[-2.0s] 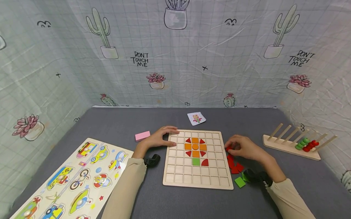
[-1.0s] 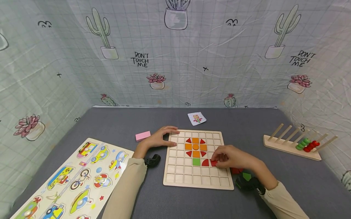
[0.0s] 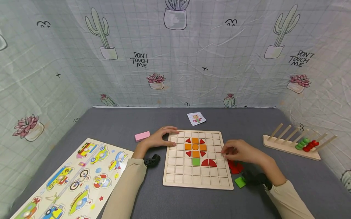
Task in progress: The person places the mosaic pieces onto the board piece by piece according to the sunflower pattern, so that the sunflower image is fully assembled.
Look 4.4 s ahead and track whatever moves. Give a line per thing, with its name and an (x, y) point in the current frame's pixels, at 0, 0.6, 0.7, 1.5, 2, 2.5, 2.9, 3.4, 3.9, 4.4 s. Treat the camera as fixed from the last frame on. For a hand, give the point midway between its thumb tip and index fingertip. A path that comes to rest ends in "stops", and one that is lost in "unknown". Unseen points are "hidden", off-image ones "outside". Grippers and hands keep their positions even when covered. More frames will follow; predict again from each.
red quarter-circle mosaic piece: hidden (230, 157) (230, 157) (234, 151) (234, 150) (226, 151) (216, 153) (201, 157) (191, 161) (187, 162)
right hand: (222, 157) (228, 158) (229, 157) (230, 154) (229, 154) (222, 155) (212, 157) (196, 161) (187, 164) (186, 165)

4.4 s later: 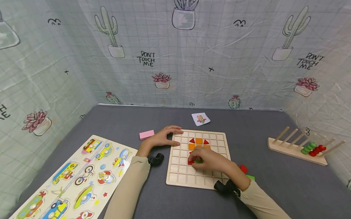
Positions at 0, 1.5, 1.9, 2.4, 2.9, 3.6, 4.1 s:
red quarter-circle mosaic piece: (236, 166) (236, 166) (237, 163) (236, 162) (236, 159) (225, 156) (209, 154)
right hand: (191, 165) (231, 166) (234, 164) (235, 162) (236, 159) (225, 158) (209, 157)

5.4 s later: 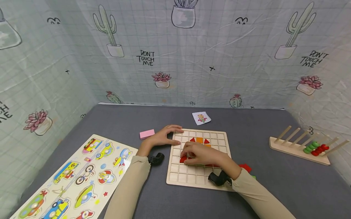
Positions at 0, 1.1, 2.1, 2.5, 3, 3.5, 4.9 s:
green square mosaic piece: (245, 184) (245, 184) (245, 184) (245, 184) (242, 179) (238, 170) (213, 172)
right hand: (182, 161) (192, 160) (230, 167) (242, 179) (242, 179) (239, 172) (212, 176)

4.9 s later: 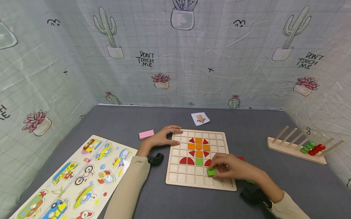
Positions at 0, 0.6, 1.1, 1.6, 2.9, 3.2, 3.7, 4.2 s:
green square mosaic piece: (212, 172) (201, 171) stops
right hand: (211, 175) (200, 176) (198, 174) (205, 169) (236, 164) (235, 163) (236, 166) (235, 166)

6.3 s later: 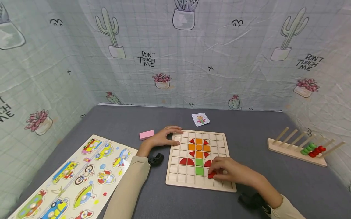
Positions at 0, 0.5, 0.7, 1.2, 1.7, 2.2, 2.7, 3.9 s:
red quarter-circle mosaic piece: (247, 171) (247, 171) (247, 171) (247, 171) (247, 171) (247, 171) (248, 170) (241, 165)
right hand: (209, 178) (205, 175) (205, 175) (213, 174) (230, 170) (239, 171) (245, 171) (237, 165)

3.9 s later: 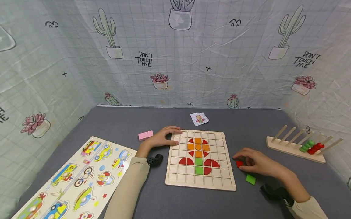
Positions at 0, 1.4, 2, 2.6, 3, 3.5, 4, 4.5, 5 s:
red quarter-circle mosaic piece: (240, 164) (235, 162) (217, 163) (201, 169) (192, 171) stops
right hand: (236, 164) (233, 164) (215, 166) (199, 174) (190, 174) (189, 173) (189, 172) (194, 172) (213, 172)

